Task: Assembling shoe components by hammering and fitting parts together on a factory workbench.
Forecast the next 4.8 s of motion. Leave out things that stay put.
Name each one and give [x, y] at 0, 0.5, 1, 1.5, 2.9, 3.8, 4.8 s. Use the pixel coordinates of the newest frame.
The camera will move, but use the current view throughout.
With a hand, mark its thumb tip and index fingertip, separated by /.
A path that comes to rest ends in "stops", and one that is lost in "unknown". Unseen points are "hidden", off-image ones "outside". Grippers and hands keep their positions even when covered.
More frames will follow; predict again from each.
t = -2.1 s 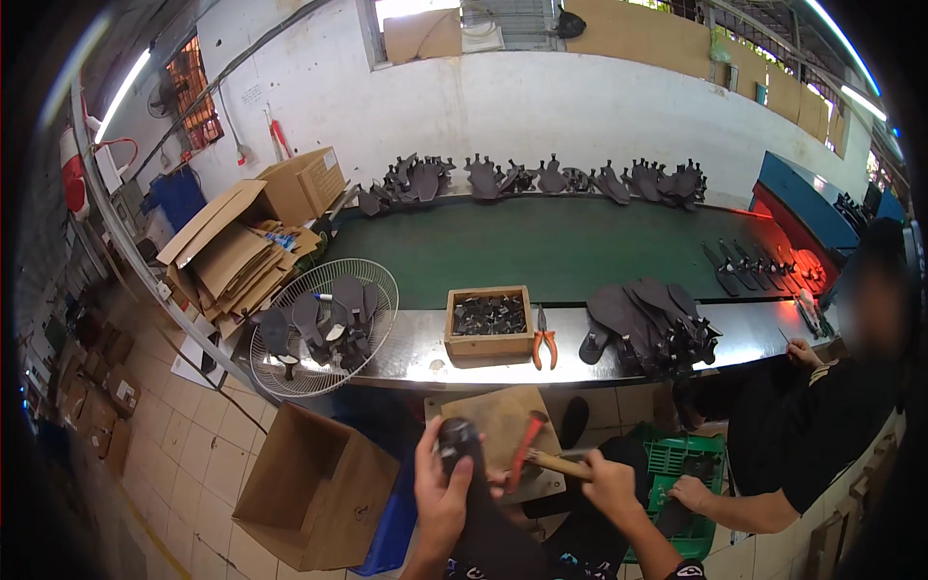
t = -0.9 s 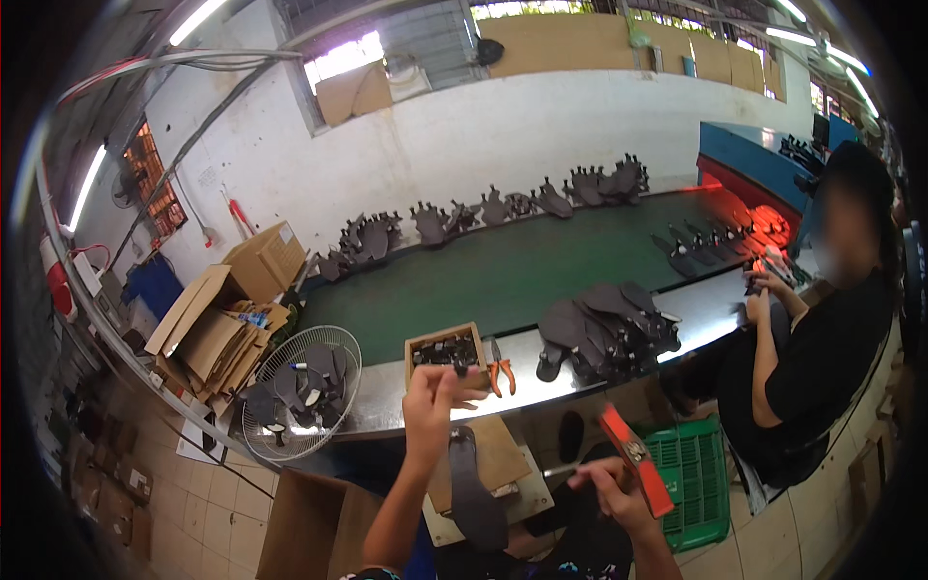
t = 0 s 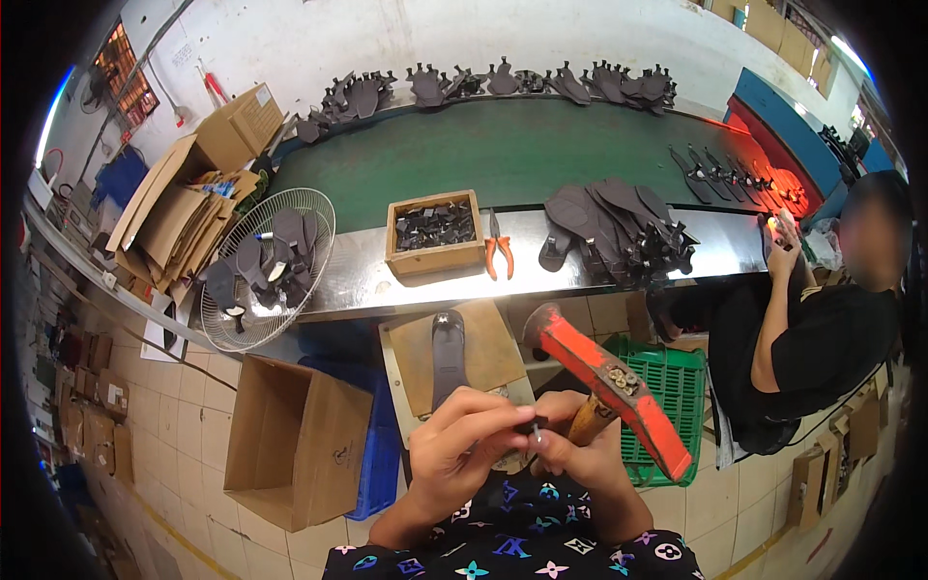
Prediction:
red-headed hammer with wooden handle: [609, 394] [590, 379] [515, 306] [452, 311] [511, 315] [582, 430] [647, 310]
black heeled shoe sole: [450, 365] [450, 365] [455, 394] [474, 405] stops
small black heel tip with pin: [535, 426] [503, 409] [477, 338] hidden [431, 345] [426, 351] [440, 344]
left hand: [531, 445]/[526, 411] [522, 430]/[504, 391] [451, 339]/[429, 306] [452, 343]/[445, 327] [441, 352]/[437, 339] [434, 359]/[431, 344] [449, 351]/[446, 336]
right hand: [530, 439]/[528, 428] [528, 419]/[526, 393] [485, 348]/[484, 338] [458, 332]/[465, 324] [491, 332]/[491, 320] [570, 439]/[563, 437] [617, 316]/[620, 298]

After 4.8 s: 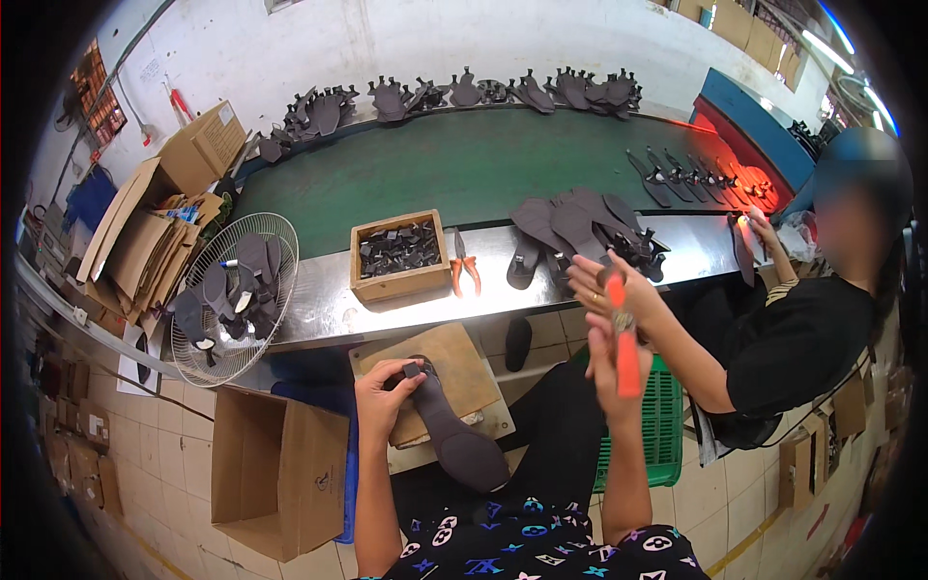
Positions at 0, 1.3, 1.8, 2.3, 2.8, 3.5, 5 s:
red-headed hammer with wooden handle: [621, 328] [455, 375] [436, 376] [477, 352] [438, 394] stops
black heeled shoe sole: [452, 431] [451, 432] [454, 432] [451, 439] [459, 561] outside [444, 288]
small black heel tip with pin: [412, 371] [414, 375] [419, 376] [439, 424] [472, 496] [542, 573] hidden
left hand: [421, 378]/[417, 363] [431, 382]/[408, 342] [443, 402]/[382, 339] [430, 399]/[421, 374] [467, 523]/[487, 524] outside [411, 359]/[350, 320]
right hand: [590, 335]/[592, 317] [447, 410]/[446, 375] [430, 400]/[426, 379] [463, 401]/[462, 380] [455, 431]/[444, 404] [553, 574]/[536, 555] [420, 362]/[415, 338]

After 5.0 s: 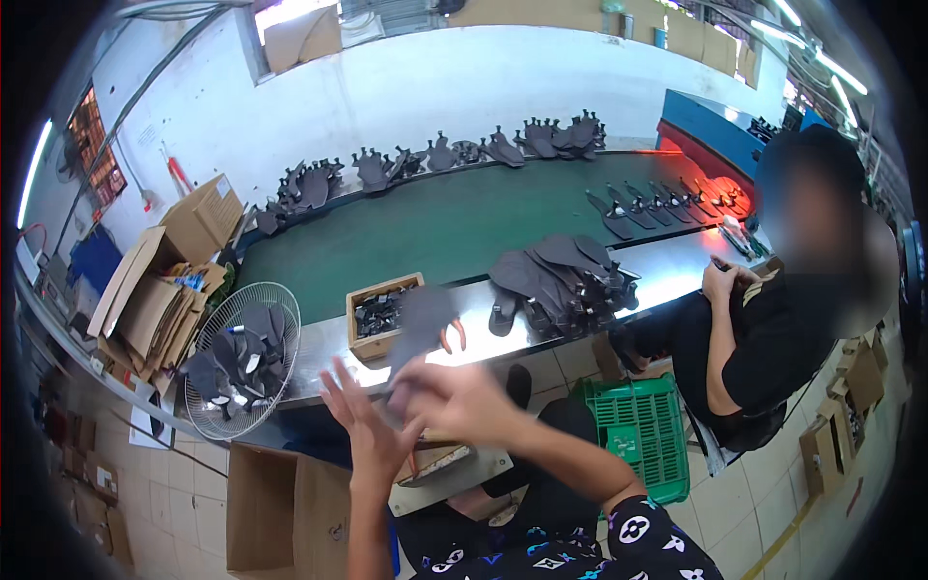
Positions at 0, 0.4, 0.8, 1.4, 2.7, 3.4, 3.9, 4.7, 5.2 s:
red-headed hammer with wooden handle: [437, 435] [437, 435] [437, 435] [491, 434] [580, 428] [567, 420] [554, 392] [419, 375] [403, 399]
black heeled shoe sole: [419, 336] [196, 372] [231, 398] stops
black heeled shoe sole: hidden [593, 257] [541, 254] [405, 452] [423, 436] [423, 436] [423, 436] [447, 471] [450, 474]
small black heel tip with pin: hidden hidden hidden hidden hidden [492, 452] [491, 467] [414, 406] hidden
left hand: [404, 404]/[347, 370] [221, 361]/[210, 329] [384, 406]/[327, 354] [400, 450]/[376, 427] [406, 313]/[404, 310] [479, 455]/[479, 439] [484, 478]/[459, 432] [425, 413]/[414, 401] [424, 418]/[416, 406]
right hand: [407, 401]/[402, 382] [604, 261]/[630, 256] [524, 263]/[537, 261] [525, 448]/[532, 436] [560, 445]/[560, 454] [492, 467]/[494, 442] [502, 472]/[500, 457] [424, 402]/[421, 393] [426, 410]/[421, 396]

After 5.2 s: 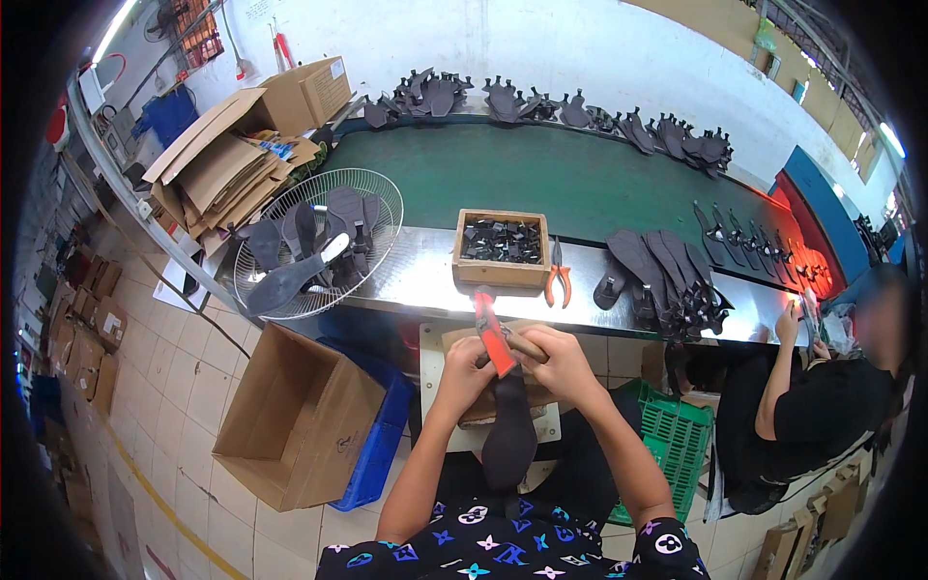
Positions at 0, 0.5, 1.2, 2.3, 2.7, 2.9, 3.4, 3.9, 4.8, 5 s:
red-headed hammer with wooden handle: [499, 336] [494, 345] [541, 362] [594, 349] [509, 389] stops
black heeled shoe sole: [509, 428] [510, 430] [510, 425] [508, 424] [532, 534] [531, 549] outside [505, 495] hidden hidden
black heeled shoe sole: hidden hidden hidden hidden hidden hidden hidden hidden [679, 246] [659, 244]
small black heel tip with pin: hidden hidden [505, 351] [505, 357] [540, 470] [546, 480] [596, 541] hidden hidden hidden
left hand: [505, 362]/[501, 347] [507, 360]/[499, 349] [506, 362]/[510, 345] [504, 379]/[501, 351] [540, 496]/[548, 491] [551, 504]/[561, 519] [583, 554]/outside [506, 441]/[521, 451] [483, 335]/[485, 296] [565, 347]/[539, 289]
right hand: [518, 356]/[519, 340] [522, 361]/[523, 348] [549, 414]/[558, 370] [587, 396]/[590, 364] [538, 404]/[523, 380] [568, 463]/[530, 471] [603, 556]/[585, 534] [597, 447]/[594, 411] [672, 215]/[668, 224] [625, 216]/[615, 225]

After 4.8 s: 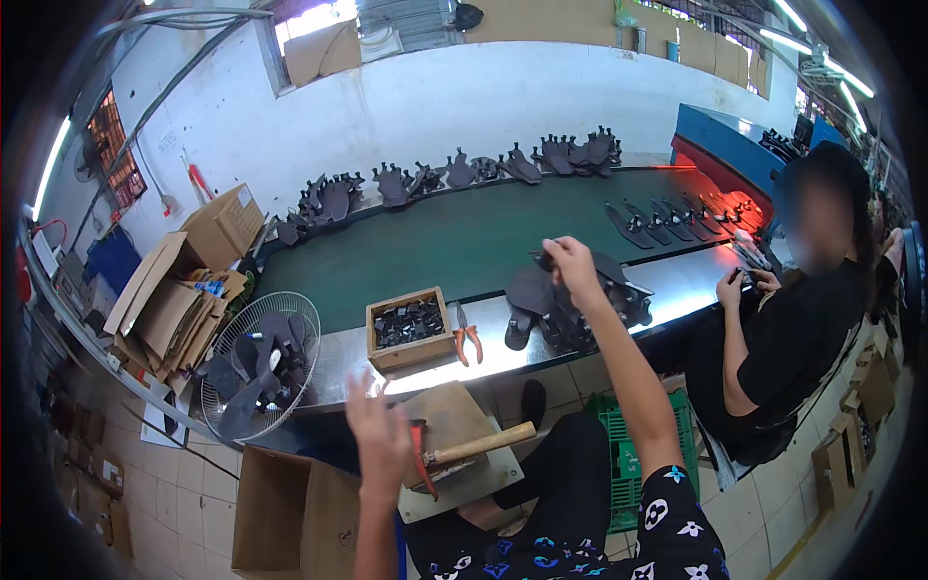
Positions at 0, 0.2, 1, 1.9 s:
red-headed hammer with wooden handle: [452, 454] [452, 454] [595, 492] [616, 432]
black heeled shoe sole: [551, 270] [472, 296] [437, 450] [437, 452]
left hand: [399, 411]/[387, 379] [464, 401]/[421, 361] [422, 408]/[398, 373] [425, 328]/[421, 323]
right hand: [545, 241]/[546, 250] [467, 273]/[467, 282] [596, 515]/[604, 511] [577, 444]/[568, 452]

